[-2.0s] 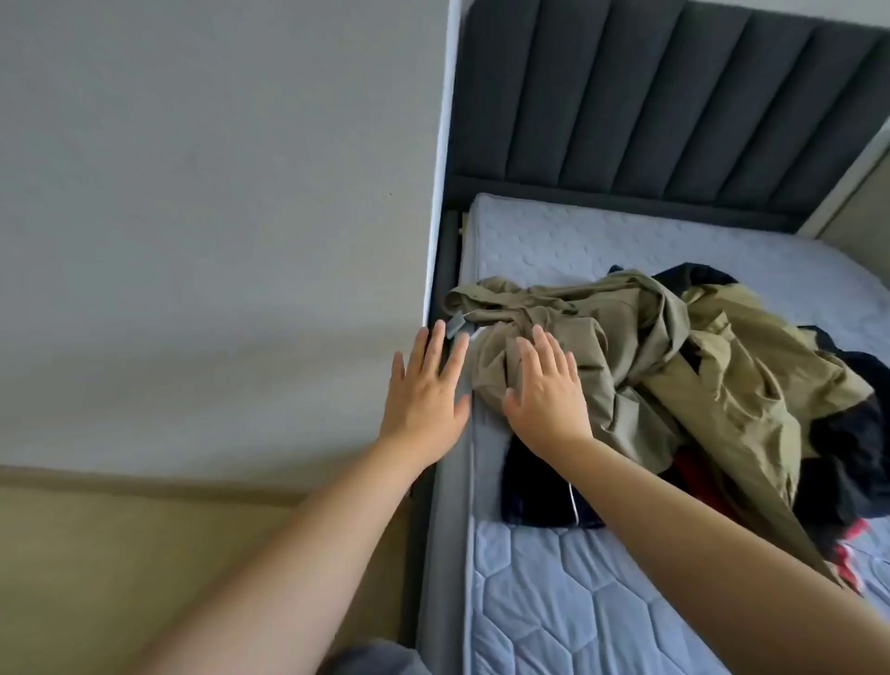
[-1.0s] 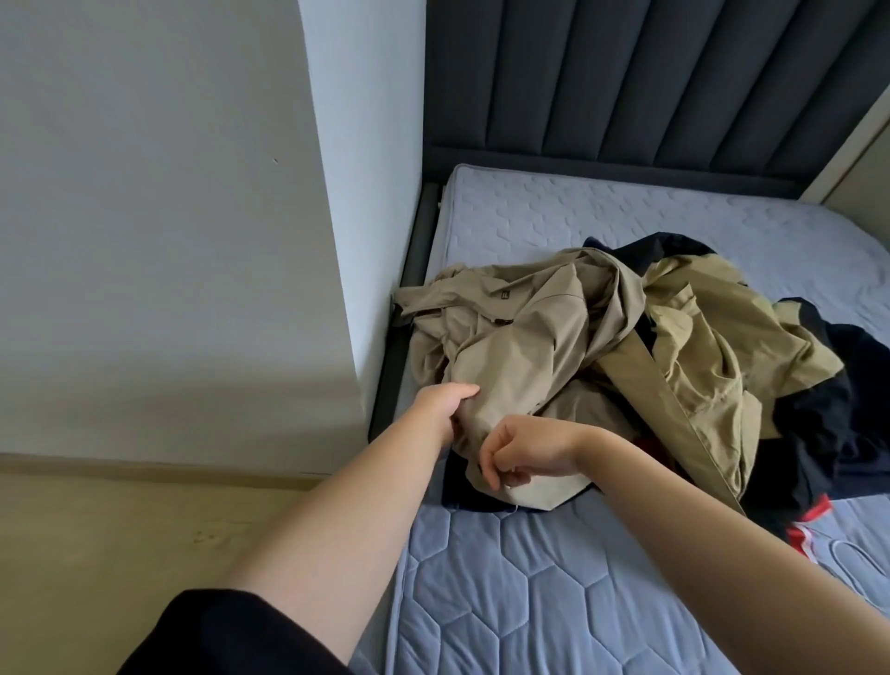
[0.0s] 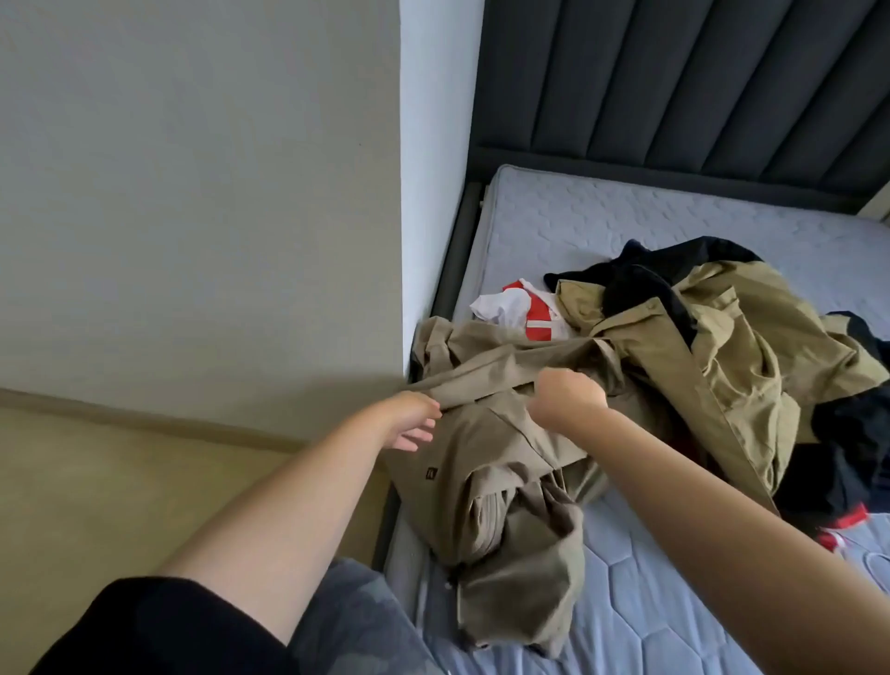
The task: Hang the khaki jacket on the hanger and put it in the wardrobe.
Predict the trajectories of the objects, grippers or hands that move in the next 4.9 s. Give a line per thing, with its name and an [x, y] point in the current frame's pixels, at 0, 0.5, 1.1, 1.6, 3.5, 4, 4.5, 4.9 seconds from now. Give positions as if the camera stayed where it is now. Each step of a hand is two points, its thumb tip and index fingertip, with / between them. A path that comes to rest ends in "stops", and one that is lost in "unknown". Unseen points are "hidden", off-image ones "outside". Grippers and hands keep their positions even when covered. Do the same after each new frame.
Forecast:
khaki zip-up jacket: [508, 452] [497, 446] [494, 443] [434, 430] outside outside outside outside
left hand: [439, 412]/[436, 407] [421, 454]/[385, 453] [425, 367]/[441, 351] [357, 297]/[380, 266] outside outside outside outside
right hand: [539, 396]/[542, 405] [485, 499]/[470, 426] [477, 423]/[485, 372] [407, 312]/[390, 287] unknown

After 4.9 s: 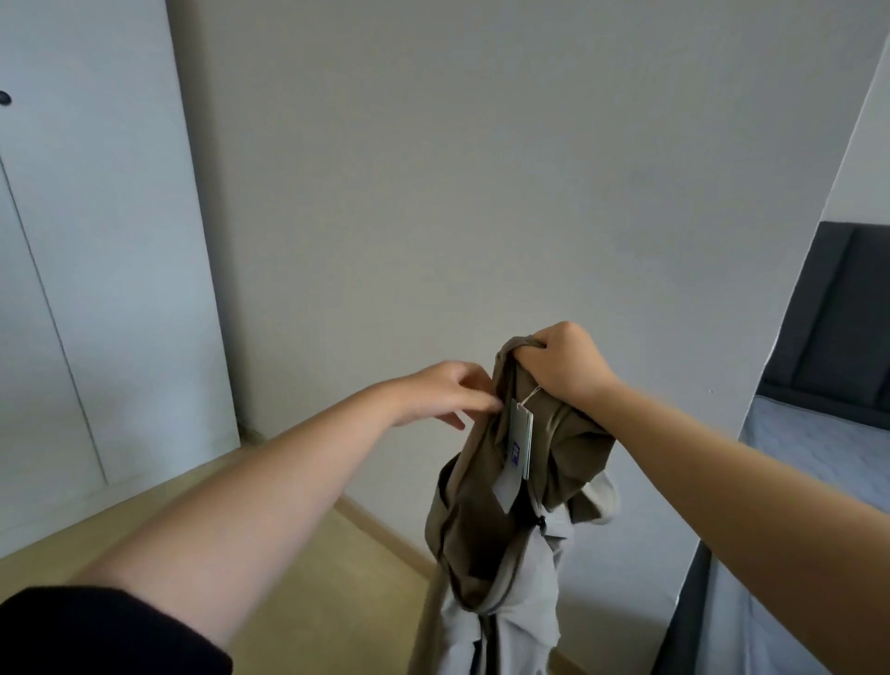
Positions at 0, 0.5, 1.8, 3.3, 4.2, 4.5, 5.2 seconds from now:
khaki zip-up jacket: [508, 515] [504, 539] [515, 551] [519, 548] [566, 503] [647, 484] outside
left hand: [497, 405]/[495, 401] [475, 365]/[494, 375] [418, 392]/[434, 403] [461, 350]/[473, 351] [512, 313]/[524, 318] [615, 221]/[601, 225] outside
right hand: [523, 348]/[545, 365] [592, 402]/[587, 410] [642, 411]/[627, 404] [635, 374]/[622, 385] [663, 307]/[651, 306] [851, 234]/[837, 205] outside

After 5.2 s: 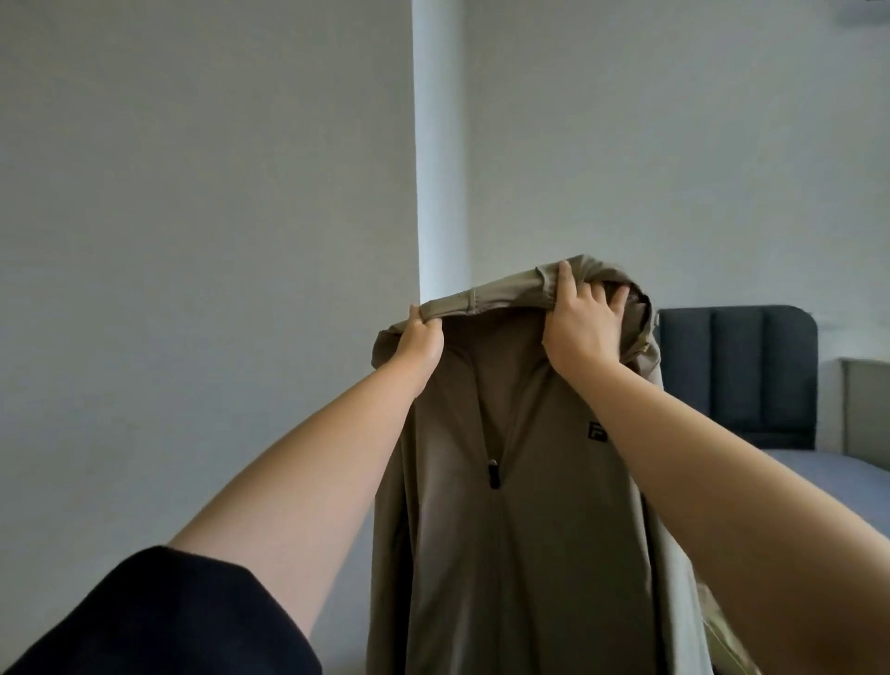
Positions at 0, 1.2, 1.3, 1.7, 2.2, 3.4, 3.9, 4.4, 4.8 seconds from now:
khaki zip-up jacket: [515, 501] outside outside outside outside outside outside outside outside
left hand: [429, 311]/[417, 302] outside outside outside outside outside outside outside outside
right hand: [562, 308]/[573, 257] outside outside outside outside outside outside outside outside

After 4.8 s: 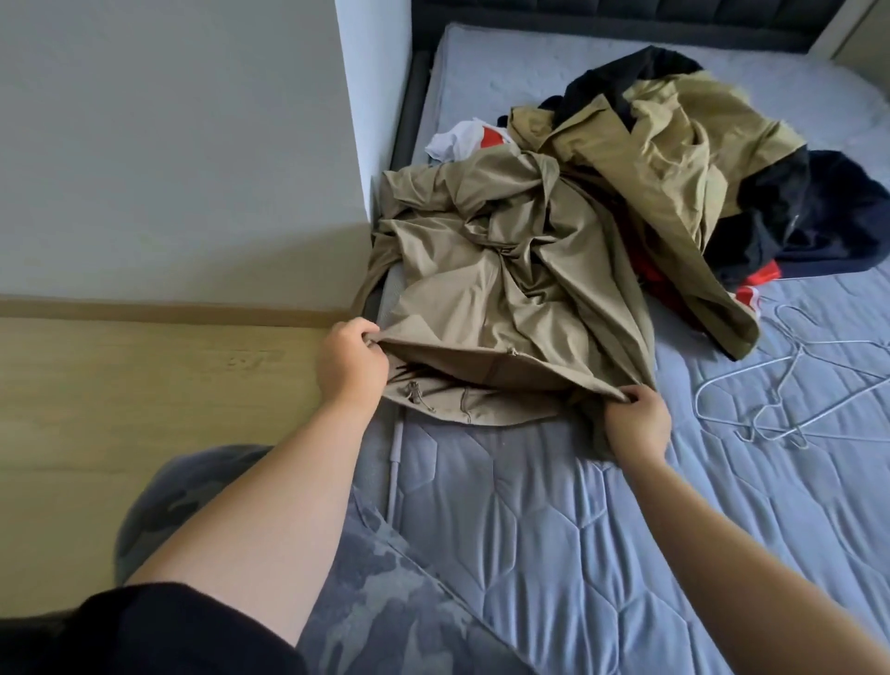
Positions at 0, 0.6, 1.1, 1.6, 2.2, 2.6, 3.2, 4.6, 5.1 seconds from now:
khaki zip-up jacket: [508, 292] [498, 304] [494, 315] [487, 306] [484, 301] [482, 311] [487, 320] [484, 353] [500, 359]
left hand: [358, 346]/[374, 329] [373, 386]/[367, 372] [466, 430]/[480, 422] [484, 452]/[476, 430] [457, 420]/[461, 432] [470, 445]/[475, 439] [497, 462]/[473, 471] [359, 429]/[359, 416] [433, 386]/[432, 348]
right hand: [615, 406]/[608, 396] [630, 388]/[626, 379] [553, 445]/[537, 435] [631, 419]/[632, 401] [633, 362]/[634, 366] [602, 404]/[627, 410] [652, 437]/[702, 412] [514, 375]/[518, 387] [576, 347]/[608, 345]

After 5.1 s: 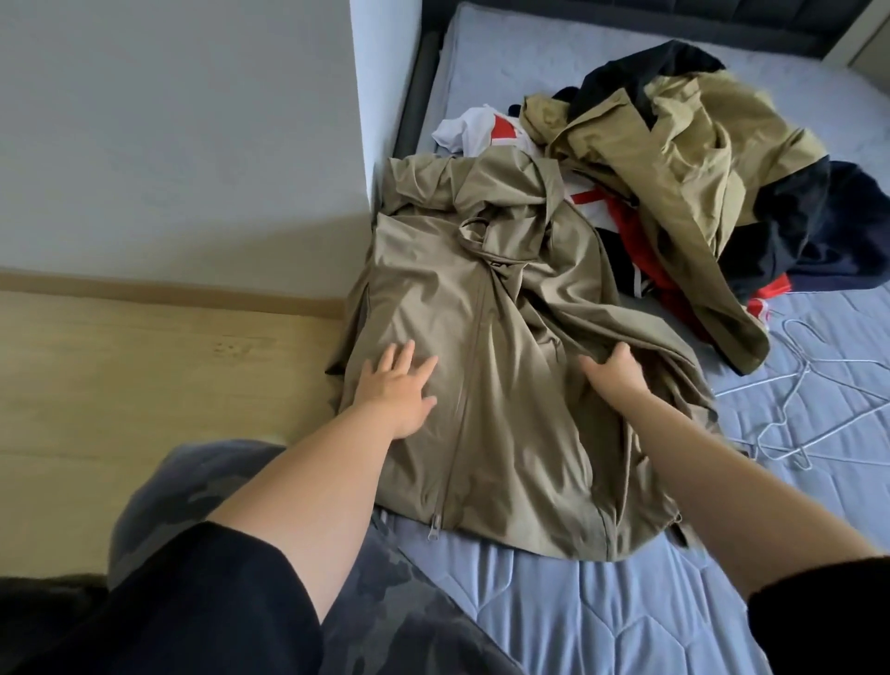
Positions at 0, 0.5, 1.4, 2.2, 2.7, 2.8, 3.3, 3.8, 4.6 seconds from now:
white wire hanger: [832, 395] [832, 395] [832, 395] [822, 390] [593, 222] [529, 219] [487, 292] [509, 269] [536, 316]
left hand: [432, 390]/[432, 349] [465, 340]/[460, 308] [553, 384]/[549, 352] [550, 380]/[546, 359] [493, 373]/[495, 359] [481, 341]/[482, 330] [445, 290]/[465, 284] [461, 290]/[475, 287] [440, 213]/[443, 209]
right hand: [582, 356]/[614, 354] [650, 265]/[634, 269] [647, 357]/[647, 337] [739, 407]/[735, 399] [619, 326]/[602, 312] [598, 311]/[586, 301] [557, 329]/[572, 352] [539, 228]/[534, 248] [558, 285]/[562, 294]

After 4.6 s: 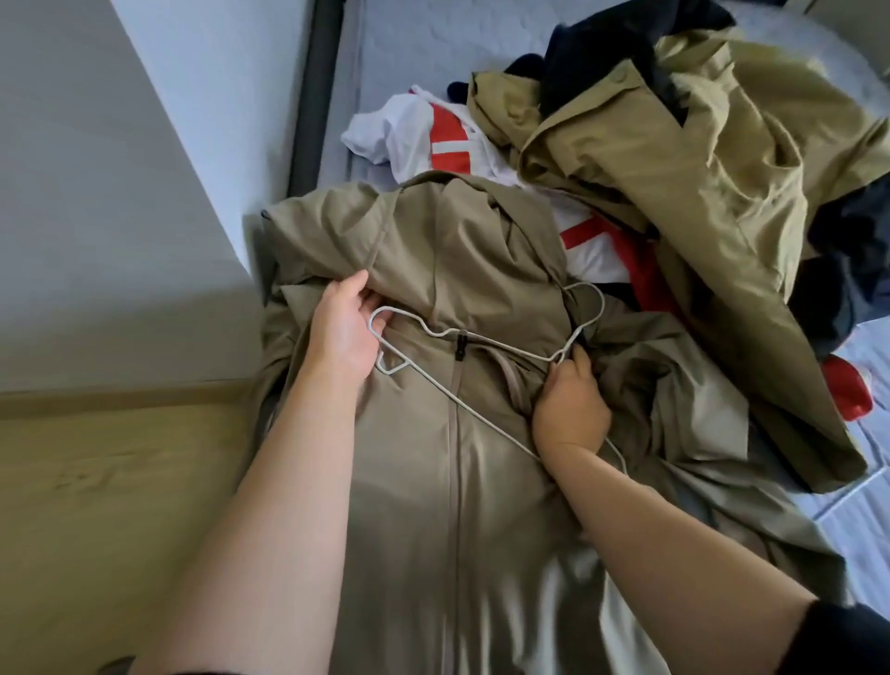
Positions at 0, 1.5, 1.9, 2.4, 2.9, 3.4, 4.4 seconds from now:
khaki zip-up jacket: [487, 445] [482, 669] outside outside outside outside outside
white wire hanger: [521, 390] outside hidden hidden hidden hidden hidden
right hand: [556, 364]/[560, 369] [808, 234]/[732, 292] unknown

